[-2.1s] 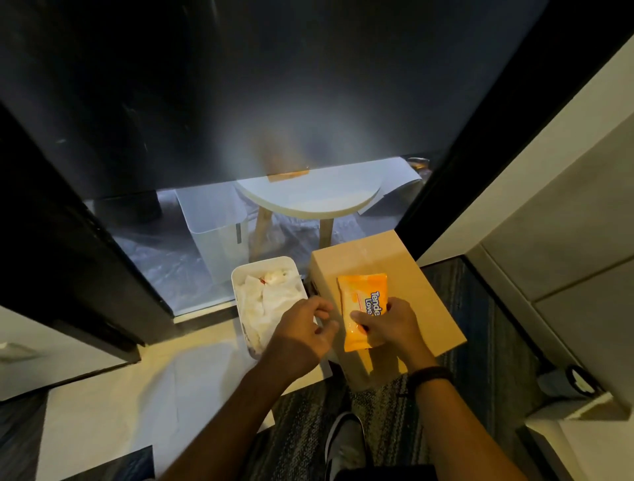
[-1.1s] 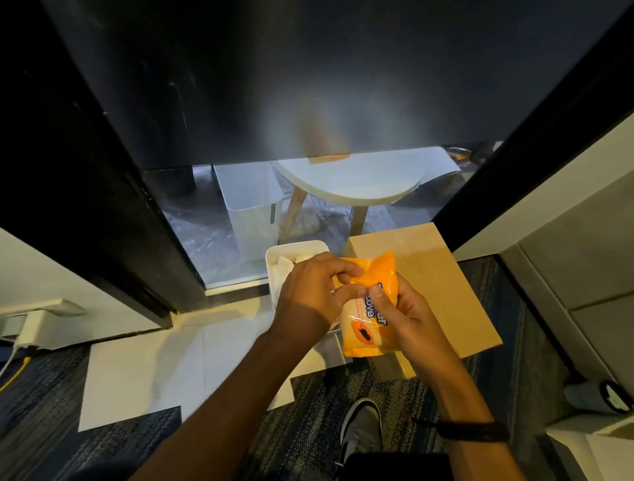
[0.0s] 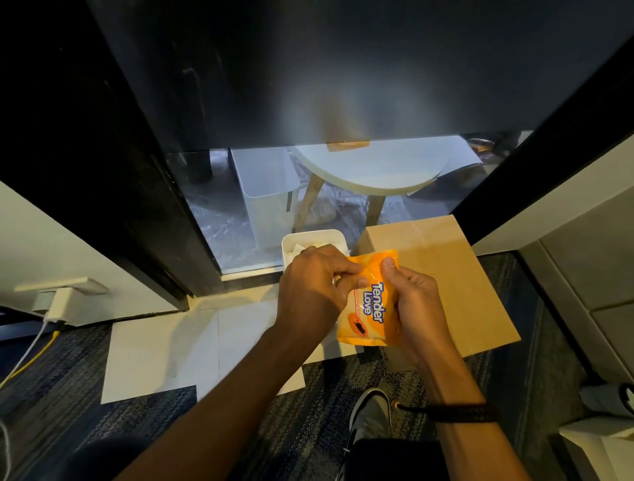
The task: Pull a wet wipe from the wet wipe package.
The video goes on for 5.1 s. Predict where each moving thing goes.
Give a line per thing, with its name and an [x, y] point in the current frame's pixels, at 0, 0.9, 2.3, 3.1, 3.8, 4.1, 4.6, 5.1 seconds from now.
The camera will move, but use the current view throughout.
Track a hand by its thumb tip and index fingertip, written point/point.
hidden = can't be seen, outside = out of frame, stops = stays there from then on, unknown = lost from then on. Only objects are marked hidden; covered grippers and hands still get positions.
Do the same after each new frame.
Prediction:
orange wet wipe package: [368, 300] [360, 316] [361, 316] [370, 313] [384, 292] [382, 279] [371, 276] [350, 274]
left hand: [365, 274]/[361, 267] [348, 288]/[360, 276] [364, 281]/[356, 284] [362, 319]/[362, 292] [383, 313]/[380, 313] [388, 310]/[380, 313] [368, 274]/[344, 258] [346, 261]/[347, 261]
right hand: [385, 260]/[363, 274] [358, 261]/[358, 277] [364, 256]/[361, 280] [367, 257]/[359, 274] [392, 246]/[388, 267] [403, 231]/[394, 256] [392, 222]/[381, 247] [370, 246]/[372, 243]

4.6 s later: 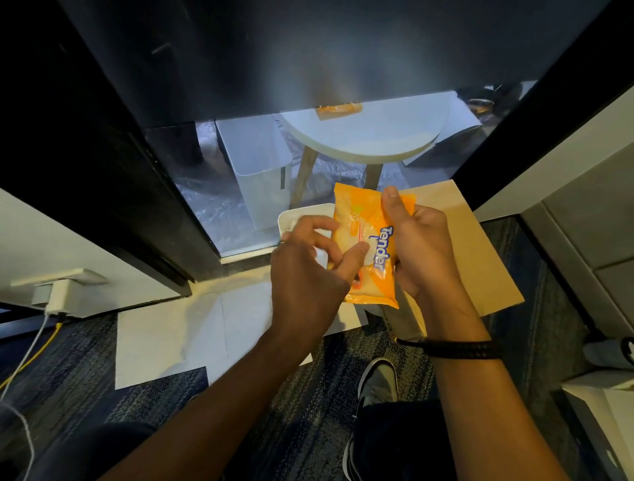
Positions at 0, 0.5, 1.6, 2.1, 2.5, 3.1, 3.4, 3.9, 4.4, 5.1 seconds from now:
orange wet wipe package: [369, 245] [341, 243] [351, 232] [349, 233] [352, 239] [359, 238] [366, 240] [368, 234] [378, 238] [395, 239]
white wet wipe: hidden hidden hidden hidden [360, 237] [366, 239] [376, 234] [373, 246] [385, 236] [390, 253]
left hand: [366, 243]/[340, 229] [343, 231]/[344, 232] [334, 227]/[341, 239] [334, 227]/[336, 241] [337, 226]/[345, 239] [344, 226]/[342, 242] [350, 221]/[357, 229] [359, 226]/[347, 237] [362, 221]/[357, 240] [379, 236]/[365, 249]
right hand: [388, 187]/[378, 214] [366, 214]/[368, 211] [354, 246]/[365, 254] [354, 236]/[361, 250] [371, 228]/[365, 236] [375, 228]/[374, 232] [395, 224]/[394, 226] [380, 235]/[382, 236] [400, 218]/[398, 223] [390, 248]/[401, 252]

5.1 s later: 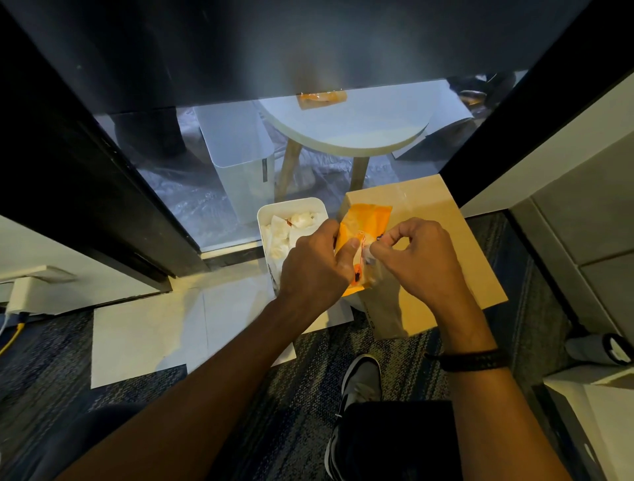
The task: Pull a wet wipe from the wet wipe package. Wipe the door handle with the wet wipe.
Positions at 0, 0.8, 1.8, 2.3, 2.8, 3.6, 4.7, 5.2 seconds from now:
orange wet wipe package: [361, 243] [344, 266] [375, 208] stops
white wet wipe: [368, 252] [415, 201] [415, 222] [373, 171] hidden hidden hidden hidden
left hand: [356, 235]/[342, 248] [340, 244]/[334, 255] [360, 195]/[361, 204] [338, 167]/[342, 173] unknown
right hand: [368, 247]/[379, 251] [449, 191]/[444, 187] [431, 200]/[432, 193] [407, 174]/[394, 150] unknown

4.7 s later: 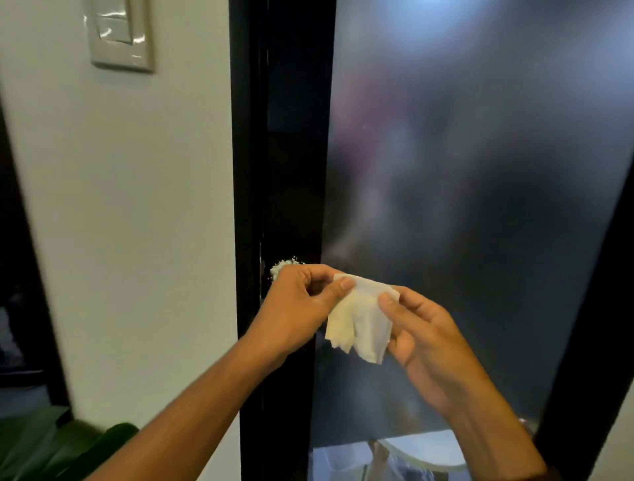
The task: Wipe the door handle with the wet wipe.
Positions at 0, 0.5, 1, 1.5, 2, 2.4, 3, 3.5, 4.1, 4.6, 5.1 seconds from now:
white wet wipe: [361, 316] [331, 276] [280, 291] [319, 300] [344, 293] [274, 283] [270, 281] [290, 271] [303, 286] [264, 281] [268, 292]
left hand: [348, 280]/[354, 282] [277, 217]/[269, 201] [260, 231]/[262, 189] [265, 231]/[264, 191] [260, 239]/[265, 204] [258, 237]/[264, 204] [253, 238]/[263, 210] [252, 239]/[263, 213] [255, 243]/[263, 217] [259, 222]/[262, 191] [256, 215]/[266, 191]
right hand: [384, 297]/[367, 295] [338, 265]/[333, 255] [281, 290]/[303, 303] [327, 301]/[321, 294] [346, 289]/[344, 289] [268, 279]/[269, 281] [290, 269]/[278, 269] [312, 270]/[298, 267] [307, 289]/[305, 290] [274, 281]/[274, 281] [281, 287]/[276, 286]

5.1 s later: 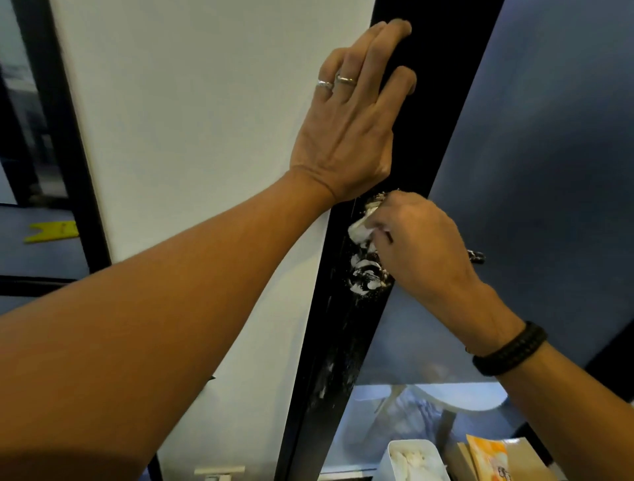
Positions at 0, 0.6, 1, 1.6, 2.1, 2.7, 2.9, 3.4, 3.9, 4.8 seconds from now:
white wet wipe: [363, 229] [351, 238] [353, 247] [405, 231] [359, 260] [364, 262] [389, 278] [391, 284] [382, 283] [342, 301]
left hand: [380, 122]/[393, 89] [375, 123]/[392, 91] [376, 133]/[390, 105] [377, 137]/[388, 107] [378, 139]/[386, 109] [378, 140]/[385, 112] [377, 140]/[384, 111] [379, 140]/[384, 114] [378, 140]/[383, 111] [376, 142]/[383, 117]
right hand: [382, 224]/[371, 223] [352, 249]/[354, 237] [358, 257]/[360, 236] [398, 250]/[405, 232] [361, 268]/[363, 254] [364, 265]/[357, 254] [390, 266]/[385, 262] [400, 292]/[400, 279] [382, 284]/[381, 276] [350, 302]/[348, 297]

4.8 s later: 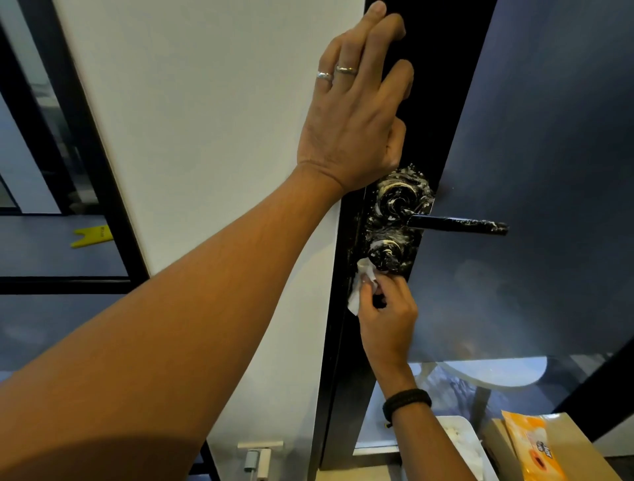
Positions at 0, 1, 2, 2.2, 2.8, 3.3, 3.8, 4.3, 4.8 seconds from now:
white wet wipe: [362, 283] [367, 247] [374, 285] [358, 276] [450, 248] [492, 241] [398, 236] [372, 207] [391, 249]
left hand: [384, 118]/[388, 91] [382, 117]/[391, 90] [384, 117]/[391, 92] [386, 116]/[393, 89] [386, 115]/[391, 90] [388, 115]/[393, 93] [388, 115]/[391, 92] [390, 118]/[391, 93] [387, 131]/[396, 105]
right hand: [370, 283]/[368, 278] [378, 250]/[366, 249] [376, 278]/[374, 276] [362, 286]/[363, 266] [457, 244]/[466, 231] [490, 241]/[501, 234] [405, 228]/[396, 234] [365, 228]/[376, 197] [395, 250]/[389, 247]

